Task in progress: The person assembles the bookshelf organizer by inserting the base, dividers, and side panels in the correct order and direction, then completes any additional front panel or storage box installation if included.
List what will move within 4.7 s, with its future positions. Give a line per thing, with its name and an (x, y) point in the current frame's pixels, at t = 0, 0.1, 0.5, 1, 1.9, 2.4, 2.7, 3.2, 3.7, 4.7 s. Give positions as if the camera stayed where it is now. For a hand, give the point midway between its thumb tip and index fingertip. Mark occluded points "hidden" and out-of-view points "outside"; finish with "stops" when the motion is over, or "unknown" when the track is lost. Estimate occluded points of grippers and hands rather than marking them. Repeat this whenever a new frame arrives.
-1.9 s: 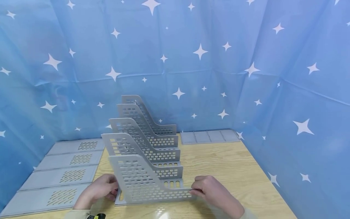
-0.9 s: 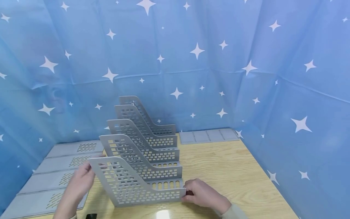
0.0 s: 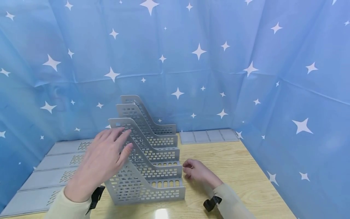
gray slotted organizer base with dividers: (147, 153) (146, 154) (144, 152) (137, 150) (177, 145) (203, 146) (210, 147) (214, 149) (211, 152) (209, 150)
gray perforated side panel: (130, 184) (130, 185) (126, 186) (116, 188) (170, 189) (203, 187) (215, 187) (225, 190) (221, 192) (218, 188)
large gray back panel with vents: (61, 170) (61, 170) (61, 170) (61, 170) (61, 170) (83, 170) (94, 169) (130, 169) (133, 170) (133, 171)
left hand: (135, 137) (133, 137) (118, 137) (92, 141) (91, 160) unknown
right hand: (187, 170) (187, 167) (183, 163) (172, 153) (211, 141) (235, 135) (242, 135) (244, 133) (240, 134) (230, 126)

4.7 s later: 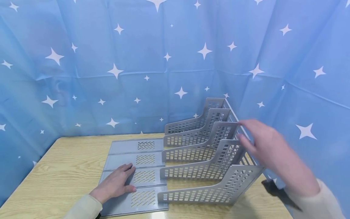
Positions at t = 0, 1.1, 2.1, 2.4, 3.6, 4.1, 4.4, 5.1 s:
left hand: (140, 179) (137, 175) (145, 174) (164, 177) (164, 177) (166, 157) (165, 159) (165, 161)
right hand: (236, 128) (204, 197) (213, 166) (247, 129) (247, 134) (244, 135) (244, 135) (244, 139)

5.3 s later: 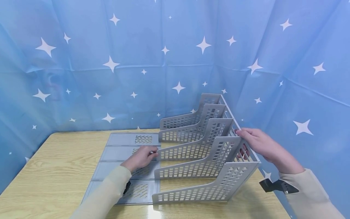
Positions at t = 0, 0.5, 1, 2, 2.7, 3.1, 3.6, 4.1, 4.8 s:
gray slotted organizer base with dividers: (208, 150) (205, 151) (205, 150) (205, 150) (206, 154) (206, 154) (205, 154) (204, 154) (200, 153)
gray perforated side panel: (217, 189) (214, 192) (213, 191) (214, 191) (224, 193) (224, 192) (224, 192) (224, 191) (219, 193)
left hand: (160, 156) (160, 139) (160, 141) (160, 142) (164, 127) (161, 133) (160, 133) (160, 134) (116, 152)
right hand: (239, 134) (237, 136) (236, 137) (239, 141) (239, 143) (239, 142) (240, 143) (240, 141) (235, 139)

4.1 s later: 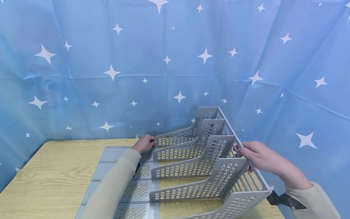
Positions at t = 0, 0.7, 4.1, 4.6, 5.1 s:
gray slotted organizer base with dividers: (207, 167) (202, 167) (183, 162) stops
gray perforated side panel: (229, 210) (222, 211) (191, 205) stops
large gray back panel with vents: (129, 181) (124, 183) (166, 178) stops
left hand: (160, 145) (114, 164) (132, 169) (136, 176) (137, 173)

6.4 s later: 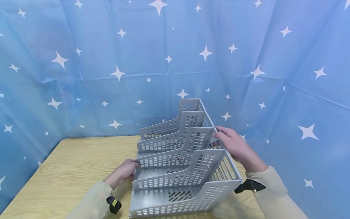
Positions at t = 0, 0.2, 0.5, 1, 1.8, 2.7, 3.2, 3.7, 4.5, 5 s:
gray slotted organizer base with dividers: (186, 158) (187, 155) (181, 142) (163, 154) (158, 157) (158, 156) (167, 162) stops
gray perforated side panel: (197, 203) (197, 201) (173, 187) (136, 182) (123, 175) (120, 172) (125, 164) stops
large gray back panel with vents: (167, 172) (163, 167) (146, 145) (136, 134) (148, 128) (147, 128) (167, 129) stops
left hand: (143, 165) (140, 158) (125, 133) (113, 121) (121, 112) (121, 115) (139, 113) (145, 118) (143, 124) (144, 121)
right hand: (215, 132) (220, 133) (231, 142) (204, 170) (191, 185) (191, 99) (212, 113) (205, 116) (201, 118) (200, 120)

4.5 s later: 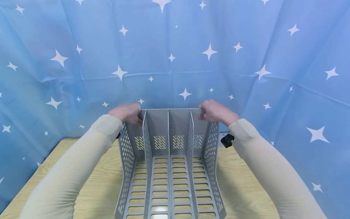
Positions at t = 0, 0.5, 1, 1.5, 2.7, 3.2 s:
left hand: (144, 125) (145, 122) (148, 123) (148, 118) (170, 121) unknown
right hand: (205, 119) (204, 121) (209, 121) (207, 119) (187, 120) unknown

